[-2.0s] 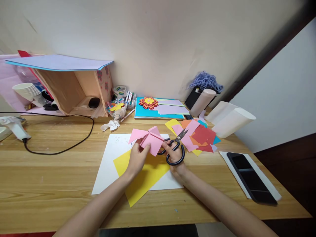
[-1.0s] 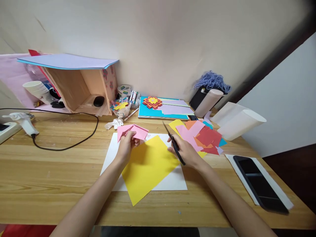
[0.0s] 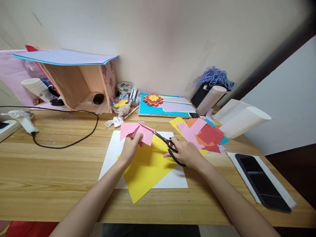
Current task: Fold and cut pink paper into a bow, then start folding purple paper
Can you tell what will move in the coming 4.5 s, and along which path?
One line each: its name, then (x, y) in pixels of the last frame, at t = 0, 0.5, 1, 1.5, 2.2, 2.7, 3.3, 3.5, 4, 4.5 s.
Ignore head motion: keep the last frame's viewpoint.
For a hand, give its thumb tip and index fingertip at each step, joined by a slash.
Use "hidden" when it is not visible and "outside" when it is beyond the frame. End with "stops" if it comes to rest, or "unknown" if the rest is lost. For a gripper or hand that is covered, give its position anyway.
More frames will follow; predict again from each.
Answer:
black scissors: (170, 147) (171, 150) (168, 157) (166, 158) stops
left hand: (142, 135)/(140, 142) (148, 137)/(143, 145) (151, 141)/(150, 147) (148, 139)/(146, 147) (150, 134)/(147, 141) (149, 135)/(145, 141) (149, 137)/(146, 142) (149, 136)/(146, 141) (149, 136)/(146, 142) (151, 136)/(144, 143)
right hand: (165, 152)/(172, 148) (165, 157)/(171, 157) (169, 154)/(164, 166) (166, 154)/(161, 167) stops

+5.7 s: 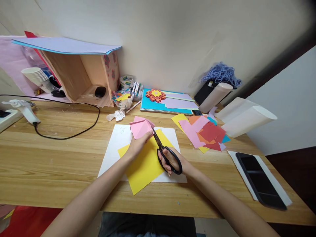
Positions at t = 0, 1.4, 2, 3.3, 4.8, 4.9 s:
folded pink paper: (141, 127) (145, 128) (145, 128) (146, 128) (148, 129) (148, 129)
left hand: (153, 130)/(148, 137) (156, 133)/(151, 139) (157, 132)/(152, 139) (154, 133)/(148, 140) (158, 134)/(152, 143) (157, 134)/(153, 143)
right hand: (163, 149)/(159, 159) (169, 147)/(160, 158) (166, 147)/(161, 158) (167, 148)/(161, 157) (171, 148)/(160, 156) (170, 148)/(161, 157)

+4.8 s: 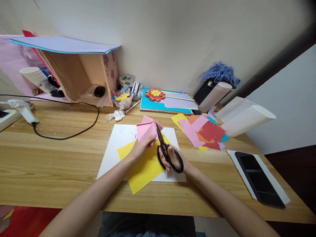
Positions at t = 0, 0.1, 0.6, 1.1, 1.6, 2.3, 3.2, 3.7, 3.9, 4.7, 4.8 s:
folded pink paper: (148, 128) (147, 128) (146, 128) (146, 127) (146, 128) (146, 128) (146, 128) (146, 128) (146, 128) (145, 123) (144, 123)
left hand: (157, 134)/(152, 143) (156, 133)/(152, 143) (155, 133)/(152, 141) (155, 133)/(151, 141) (155, 133)/(149, 141) (154, 134)/(152, 139) (154, 134)/(153, 137) (155, 134)/(151, 140) (154, 134)/(148, 140) (149, 129)/(146, 137) (147, 126)/(146, 136)

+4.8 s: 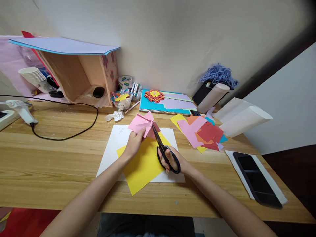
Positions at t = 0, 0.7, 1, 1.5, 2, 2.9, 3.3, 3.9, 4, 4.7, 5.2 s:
folded pink paper: (143, 124) (147, 128) (149, 130) (157, 136) (158, 134) (150, 143) (148, 141) (150, 138) (151, 138) (150, 142) (153, 144)
black scissors: (163, 150) (180, 132) (184, 134) stops
left hand: (146, 127)/(145, 136) (140, 126)/(141, 128) (144, 127)/(146, 131) (153, 134)/(158, 134) (158, 135)/(159, 131) (149, 143)/(147, 145) (144, 127)/(140, 134) (154, 141)/(151, 137) (153, 140)/(151, 139) (147, 144)/(149, 144) (146, 143)/(152, 143)
right hand: (168, 152)/(161, 158) (182, 133)/(183, 131) (167, 143)/(169, 127) (170, 145)/(166, 143) (172, 143)/(168, 141) (164, 151)/(158, 153) (159, 150)/(154, 148) (157, 139)/(159, 143) (158, 139)/(159, 140) (155, 144)/(158, 138) (158, 144)/(161, 147)

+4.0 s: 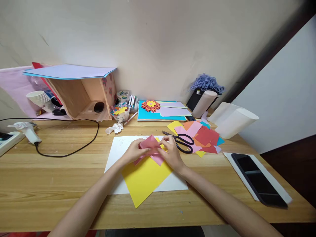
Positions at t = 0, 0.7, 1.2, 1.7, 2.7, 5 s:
folded pink paper: (150, 147) (150, 151) (152, 153) (152, 155) (149, 154) (151, 155)
left hand: (152, 149)/(151, 148) (147, 154)/(149, 153) (146, 153)/(152, 152) (149, 152)/(152, 152) (152, 157)/(149, 150) unknown
right hand: (157, 147)/(158, 148) (155, 152)/(157, 146) (158, 152)/(161, 155) (157, 153)/(160, 157) (157, 154)/(157, 153) (157, 155)/(154, 156)

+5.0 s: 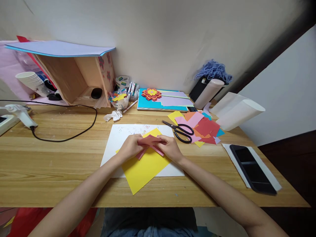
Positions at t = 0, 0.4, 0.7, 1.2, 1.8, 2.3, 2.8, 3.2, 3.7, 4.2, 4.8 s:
right hand: (155, 143)/(152, 143) (158, 140)/(156, 139) (157, 140)/(157, 142) (156, 141)/(155, 140) (157, 140)/(157, 140) (157, 140)/(157, 140) (157, 141)/(156, 140) (157, 140)/(157, 139) (158, 136)/(159, 136) (159, 135)/(158, 137) (164, 151)/(159, 144)

